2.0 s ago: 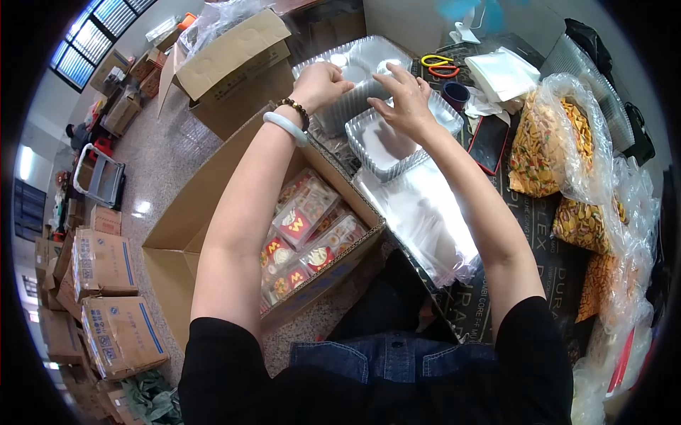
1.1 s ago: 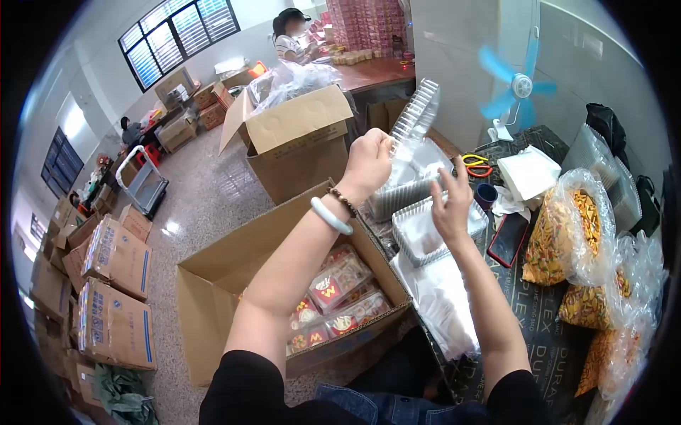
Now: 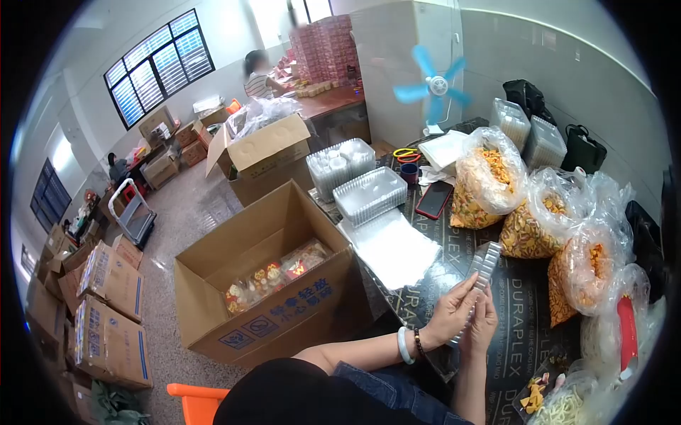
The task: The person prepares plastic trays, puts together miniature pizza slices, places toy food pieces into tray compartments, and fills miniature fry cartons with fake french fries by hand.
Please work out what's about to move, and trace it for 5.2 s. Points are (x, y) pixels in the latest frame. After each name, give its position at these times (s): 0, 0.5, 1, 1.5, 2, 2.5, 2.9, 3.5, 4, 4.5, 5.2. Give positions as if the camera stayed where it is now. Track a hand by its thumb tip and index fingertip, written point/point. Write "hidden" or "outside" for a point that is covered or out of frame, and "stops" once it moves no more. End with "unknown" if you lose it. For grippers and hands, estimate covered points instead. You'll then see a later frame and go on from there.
clear plastic compartment tray: (479, 282) (499, 314) (517, 311) stops
clear plastic compartment tray: (479, 282) (481, 300) (457, 307) (458, 306) (449, 320) (449, 322) (456, 328) (498, 337) (490, 337) stops
clear plastic compartment tray: (479, 282) (479, 298) (455, 304) (456, 305) (450, 305) (451, 311) (449, 268) (478, 270) (469, 256) stops
left hand: (475, 296)/(477, 273) (486, 292)/(491, 274) (459, 294)/(466, 277) (460, 294)/(468, 279) (447, 314)/(462, 309) (443, 306)/(454, 307) (450, 238)/(458, 240) (474, 251)/(481, 245) (361, 183)/(354, 187) (377, 190)/(375, 188) (350, 165)/(342, 164)
right hand: (484, 295)/(479, 284) (524, 329)/(531, 321) (462, 306)/(460, 298) (461, 306)/(459, 297) (466, 309)/(467, 300) (471, 317)/(465, 318) (478, 313)/(504, 305) (497, 319)/(500, 307) (498, 317)/(505, 304) stops

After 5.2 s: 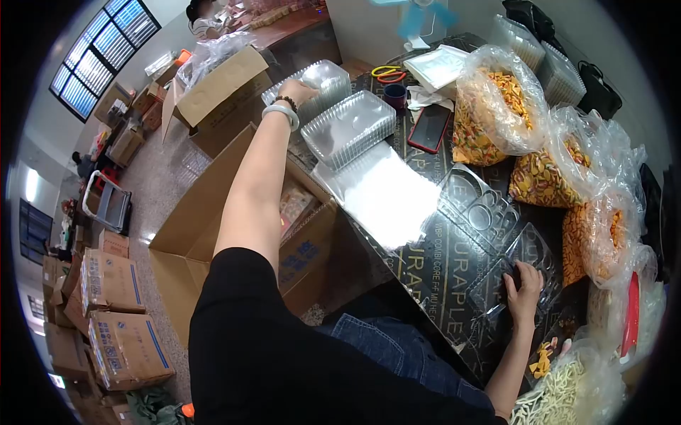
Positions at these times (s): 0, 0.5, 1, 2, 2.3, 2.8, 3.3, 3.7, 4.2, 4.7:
clear plastic compartment tray: (309, 83) (309, 83) (308, 79) (463, 263) (458, 252) (455, 250) (457, 244) (463, 252) stops
small brown toy food piece: hidden hidden hidden hidden hidden hidden hidden hidden (573, 330) (530, 342)
left hand: (319, 94)/(309, 95) (310, 96)/(307, 93) (300, 96)/(318, 76) (447, 270)/(457, 231) (441, 261)/(442, 239) (439, 245)/(431, 242) (477, 251)/(484, 230) (503, 306)/(522, 282) (527, 343)/(544, 326) (533, 328)/(537, 324)
right hand: (509, 277)/(519, 262) (510, 277)/(520, 264) (510, 279)/(522, 266) (476, 252)/(478, 233) (467, 241)/(478, 227) (507, 282)/(523, 261) (491, 262)/(512, 256) (569, 329)/(574, 324) (573, 332)/(578, 327) (526, 347)/(532, 345)

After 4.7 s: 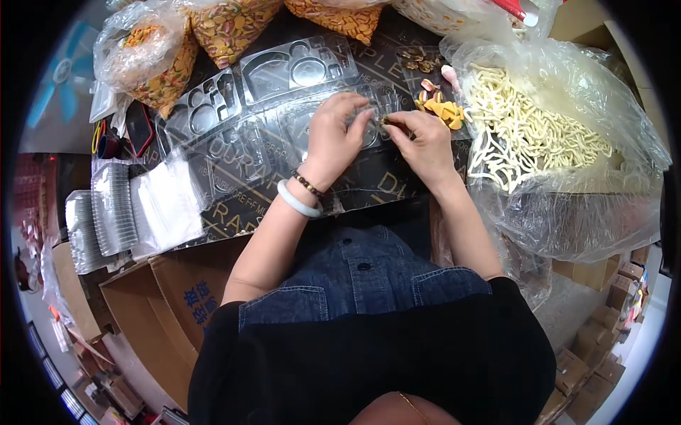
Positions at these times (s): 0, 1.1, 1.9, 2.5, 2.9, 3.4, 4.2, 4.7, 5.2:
clear plastic compartment tray: (297, 69) (297, 69) (297, 69) (298, 69) (309, 74) (320, 80) stops
small brown toy food piece: (384, 121) hidden hidden (396, 144) stops
small brown toy food piece: hidden (423, 65) (336, 70) (351, 71) (362, 72) stops
small brown toy food piece: hidden hidden hidden hidden (424, 47) (235, 104) hidden hidden (235, 98)
left hand: (365, 110)/(365, 102) (380, 163)/(386, 129) (323, 94)/(319, 90) (347, 91)/(337, 72) (325, 93)/(314, 69) (241, 135)/(228, 122) (244, 130)/(233, 113) (253, 117)/(240, 98) (245, 197)/(235, 161)
right hand: (390, 128)/(393, 120) (430, 69)/(431, 67) (341, 70)/(341, 67) (445, 61)/(442, 59) (425, 45)/(426, 38) (235, 102)/(240, 90) (241, 115)/(239, 110) (429, 52)/(423, 42) (432, 60)/(432, 55)

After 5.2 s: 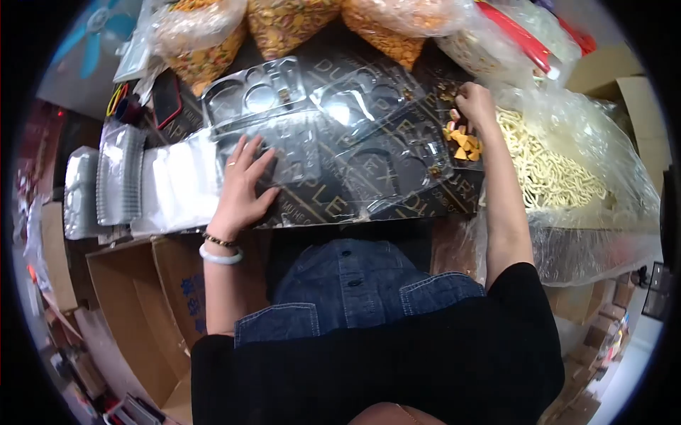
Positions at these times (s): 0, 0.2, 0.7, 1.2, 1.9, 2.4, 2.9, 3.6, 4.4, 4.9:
small brown toy food piece: hidden (414, 85) (295, 147) (300, 146) hidden hidden (302, 154) stops
miniature toy hot dog: hidden hidden hidden hidden hidden (474, 123) (431, 143) (422, 145) stops
miniature toy hot dog: hidden hidden hidden hidden hidden hidden hidden hidden (460, 110) (271, 79)
miniature toy hot dog: hidden hidden hidden hidden hidden hidden hidden hidden (479, 138) (428, 114)
left hand: (275, 190)/(274, 152) (282, 175)/(272, 146) (286, 174)/(277, 149) (288, 174)/(284, 149) (307, 178)/(305, 145) (300, 179)/(303, 145) (381, 193)/(383, 167) (380, 193)/(383, 169) (456, 115)/(448, 108) (269, 79)/(266, 78)
right hand: (461, 95)/(461, 91) (415, 87)/(419, 78) (309, 149)/(307, 144) (314, 162)/(308, 150) (365, 180)/(380, 147) (469, 120)/(470, 118) (421, 146)/(422, 138) (455, 116)/(456, 115) (483, 136)/(482, 134) (432, 120)/(430, 111)

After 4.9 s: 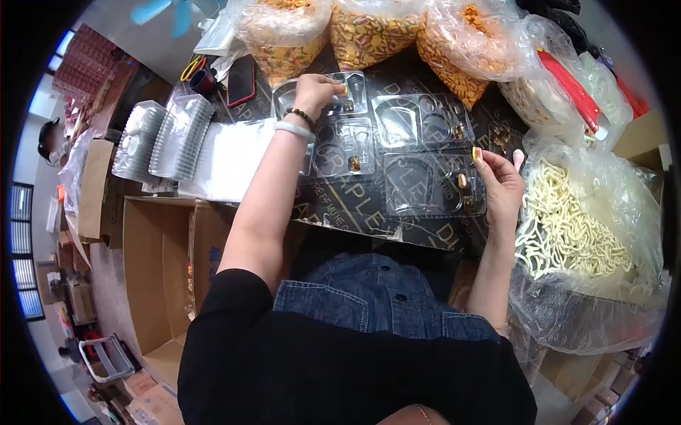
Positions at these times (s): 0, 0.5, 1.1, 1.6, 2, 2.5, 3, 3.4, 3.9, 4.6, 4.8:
miniature toy hot dog: (477, 154) (454, 118) (448, 115) stops
miniature yellow pizza slice: hidden hidden hidden hidden hidden (511, 178) hidden hidden hidden (488, 176) (473, 175)
miniature yellow pizza slice: hidden hidden hidden hidden hidden hidden hidden hidden hidden (490, 176) (475, 175)
left hand: (341, 90)/(339, 88) (342, 87)/(337, 89) (424, 203)/(424, 175) (408, 215)/(427, 166) (421, 219)/(434, 171) (431, 210)/(439, 181) (528, 271)/(548, 85) (530, 248)/(555, 24) (547, 232)/(585, 73) (490, 157)/(489, 164) (480, 155)/(481, 163)
right hand: (479, 160)/(480, 151) (457, 118)/(460, 119) (495, 130)/(498, 123) (496, 193)/(503, 180) (507, 178)/(512, 171) (512, 179)/(512, 179) (504, 183)/(510, 167) (488, 182)/(498, 161) (513, 180)/(513, 178) (495, 177)/(498, 168) (521, 180)/(523, 173)

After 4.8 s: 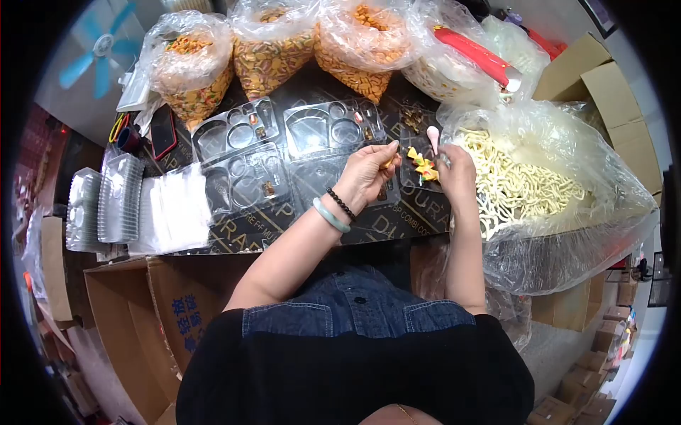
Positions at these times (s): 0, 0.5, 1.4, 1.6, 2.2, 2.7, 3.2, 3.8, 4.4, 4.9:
miniature toy hot dog: hidden hidden hidden (399, 167) (274, 162) (258, 173) stops
miniature yellow pizza slice: (389, 163) hidden hidden hidden (237, 196) (236, 192) (289, 193) (336, 181) (327, 177) (347, 183)
miniature yellow pizza slice: (392, 163) hidden hidden hidden (239, 197) (240, 193) (296, 186) (345, 182) (352, 174) (350, 183)
left hand: (392, 143)/(395, 149) (331, 165)/(334, 160) (345, 239)/(336, 240) (330, 216)/(320, 216) (248, 189)/(244, 180) (245, 192)/(239, 180) (303, 191)/(299, 177) (351, 186)/(347, 172) (335, 182)/(335, 170) (351, 186)/(350, 170)
right hand: (440, 153)/(441, 146) (396, 163)/(398, 161) (402, 167)/(398, 161) (401, 172)/(398, 163) (276, 161)/(275, 158) (258, 171)/(261, 167) (305, 184)/(307, 179) (351, 179)/(349, 176) (359, 178)/(358, 173) (357, 184)/(353, 176)

